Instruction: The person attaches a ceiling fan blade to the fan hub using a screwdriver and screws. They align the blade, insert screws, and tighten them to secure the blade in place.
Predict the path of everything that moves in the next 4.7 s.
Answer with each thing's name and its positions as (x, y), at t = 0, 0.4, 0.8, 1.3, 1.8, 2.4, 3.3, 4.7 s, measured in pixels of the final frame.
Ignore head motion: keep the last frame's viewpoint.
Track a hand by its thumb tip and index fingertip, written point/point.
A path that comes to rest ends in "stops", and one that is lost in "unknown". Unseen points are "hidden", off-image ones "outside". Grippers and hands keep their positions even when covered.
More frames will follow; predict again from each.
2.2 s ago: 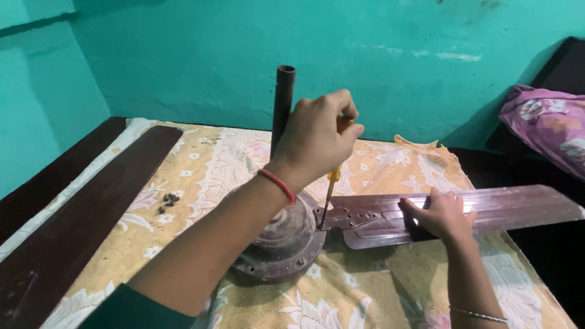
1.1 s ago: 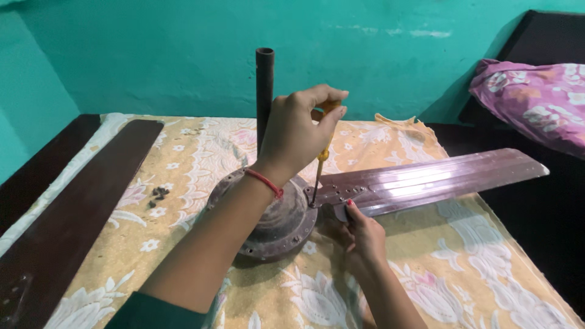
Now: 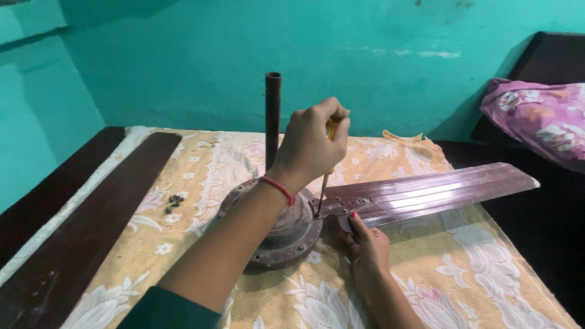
maroon fan blade: (425, 195) (430, 199) (436, 198) (429, 203) (429, 199) (441, 195) (454, 202) (454, 200)
left hand: (346, 121)/(343, 117) (348, 124)/(330, 122) (345, 118)/(338, 112) (363, 122)/(361, 118) (361, 125)/(352, 119) (338, 126)/(331, 119) (357, 130)/(359, 110) (351, 118)/(340, 113)
right hand: (357, 216)/(353, 225) (357, 218)/(358, 230) (356, 219)/(356, 232) (354, 220)/(357, 226) (354, 223)/(352, 226) (354, 218)/(354, 216) (363, 217)/(368, 209) (363, 217)/(365, 211)

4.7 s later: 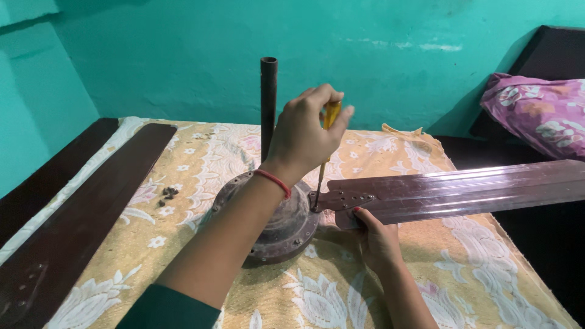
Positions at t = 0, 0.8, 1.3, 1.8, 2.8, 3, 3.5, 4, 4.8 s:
left hand: (349, 107)/(337, 101) (348, 108)/(345, 96) (346, 114)/(337, 104) (346, 114)/(341, 95) (347, 116)/(340, 102) (348, 106)/(346, 93) (346, 117)/(339, 102) (345, 115)/(331, 100) (351, 108)/(339, 95)

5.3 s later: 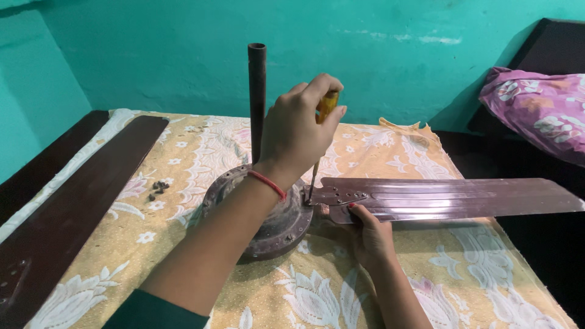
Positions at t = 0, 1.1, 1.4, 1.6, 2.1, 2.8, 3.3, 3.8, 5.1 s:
yellow-handled screwdriver: (319, 150) (319, 150) (320, 151) (320, 148) (317, 153) (319, 150) (319, 150) (318, 148) (319, 188)
maroon fan blade: (441, 198) (442, 193) (445, 194) (445, 195) (447, 196) (453, 192) (447, 196) stops
left hand: (341, 108)/(334, 92) (336, 107)/(338, 78) (344, 109)/(344, 75) (342, 111)/(341, 81) (338, 103)/(327, 92) (344, 108)/(328, 90) (345, 106)/(341, 85) (339, 106)/(332, 84) (335, 117)/(332, 117)

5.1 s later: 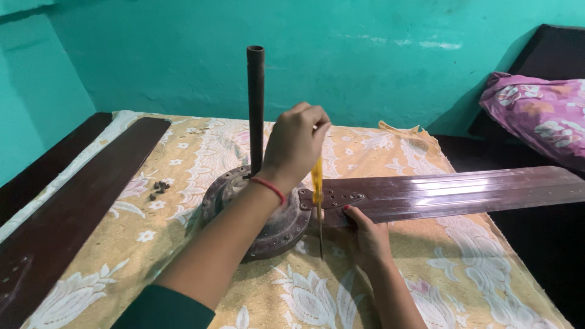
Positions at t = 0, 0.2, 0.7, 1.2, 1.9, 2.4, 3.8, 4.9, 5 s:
yellow-handled screwdriver: (317, 190) (314, 243) (306, 252) (306, 230) (312, 210) (312, 209) (339, 270) (353, 270) (353, 270)
maroon fan blade: (443, 195) (445, 193) (432, 207) (431, 213) stops
small dark screw: hidden hidden hidden hidden hidden hidden (332, 209) (150, 224) (152, 220)
left hand: (332, 121)/(330, 120) (335, 137)/(330, 142) (324, 226)/(322, 198) (316, 200)/(309, 173) (302, 174)/(303, 186) (306, 181)/(304, 187) (323, 255)/(325, 248) (149, 185)/(150, 181) (148, 187)/(151, 181)
right hand: (349, 209)/(353, 202) (351, 208)/(351, 202) (351, 210)/(349, 209) (350, 209)/(342, 211) (340, 246)/(329, 231) (340, 244)/(337, 239) (333, 215)/(335, 203) (155, 224)/(147, 221) (157, 215)/(150, 210)

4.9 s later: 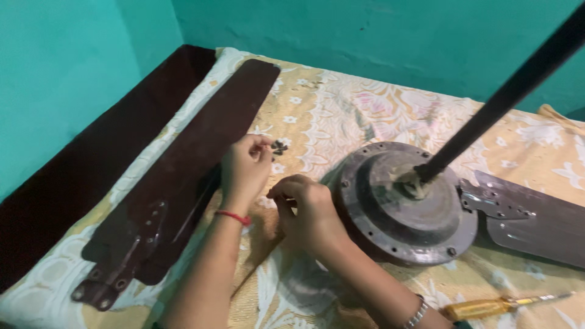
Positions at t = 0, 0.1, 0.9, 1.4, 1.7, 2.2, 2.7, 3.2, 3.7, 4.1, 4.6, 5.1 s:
maroon fan blade: (544, 224) (544, 224) (544, 224) (544, 224) (544, 224) (544, 224) (544, 224) (544, 224) (560, 221) outside (335, 48) (233, 138)
small dark screw: (270, 196) (271, 191) (277, 159) (283, 151) hidden hidden hidden hidden hidden hidden hidden hidden
left hand: (267, 149)/(268, 144) (265, 151)/(269, 144) (269, 160)/(270, 150) (277, 162)/(275, 149) (280, 150)/(284, 140) (354, 178)/(347, 155) (415, 243)/(411, 216) (522, 263)/(516, 223) (567, 270)/(563, 188) outside (354, 198)/(266, 79) (232, 225)/(168, 177)
right hand: (281, 200)/(273, 194) (277, 187)/(271, 179) (274, 167)/(279, 160) (284, 158)/(291, 149) (280, 148)/(282, 137) (442, 217)/(446, 200) (557, 255)/(565, 244) outside outside outside (481, 254)/outside (329, 285)/(336, 232)

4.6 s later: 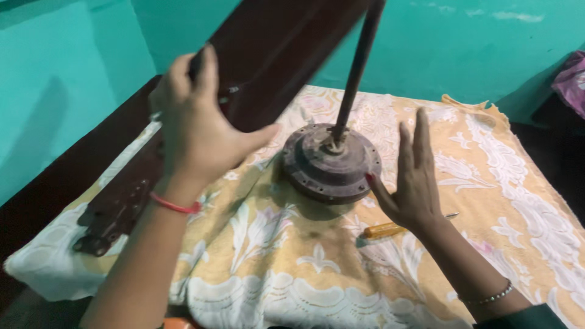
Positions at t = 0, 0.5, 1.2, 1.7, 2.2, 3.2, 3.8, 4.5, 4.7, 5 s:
maroon fan blade: (270, 50) (196, 131) (176, 150) stops
pile of dark screws: (242, 139) (242, 139) hidden hidden (246, 145) (233, 139) (237, 137) (226, 144) (226, 144) hidden
left hand: (271, 129)/(204, 51) (199, 187)/(145, 154) (278, 146)/(265, 120) (250, 156)/(250, 129) (238, 146)/(248, 144) (240, 145)/(238, 139) (228, 140)/(234, 130) (208, 129)/(168, 108) (229, 136)/(204, 109) (278, 138)/(256, 107)
right hand: (368, 172)/(405, 122) (270, 208)/(271, 168) (399, 167)/(429, 145) (367, 184)/(394, 141) (265, 173)/(259, 154) (244, 161)/(251, 138) (240, 161)/(255, 129) (213, 167)/(233, 132) (225, 162)/(243, 122) (297, 156)/(302, 138)

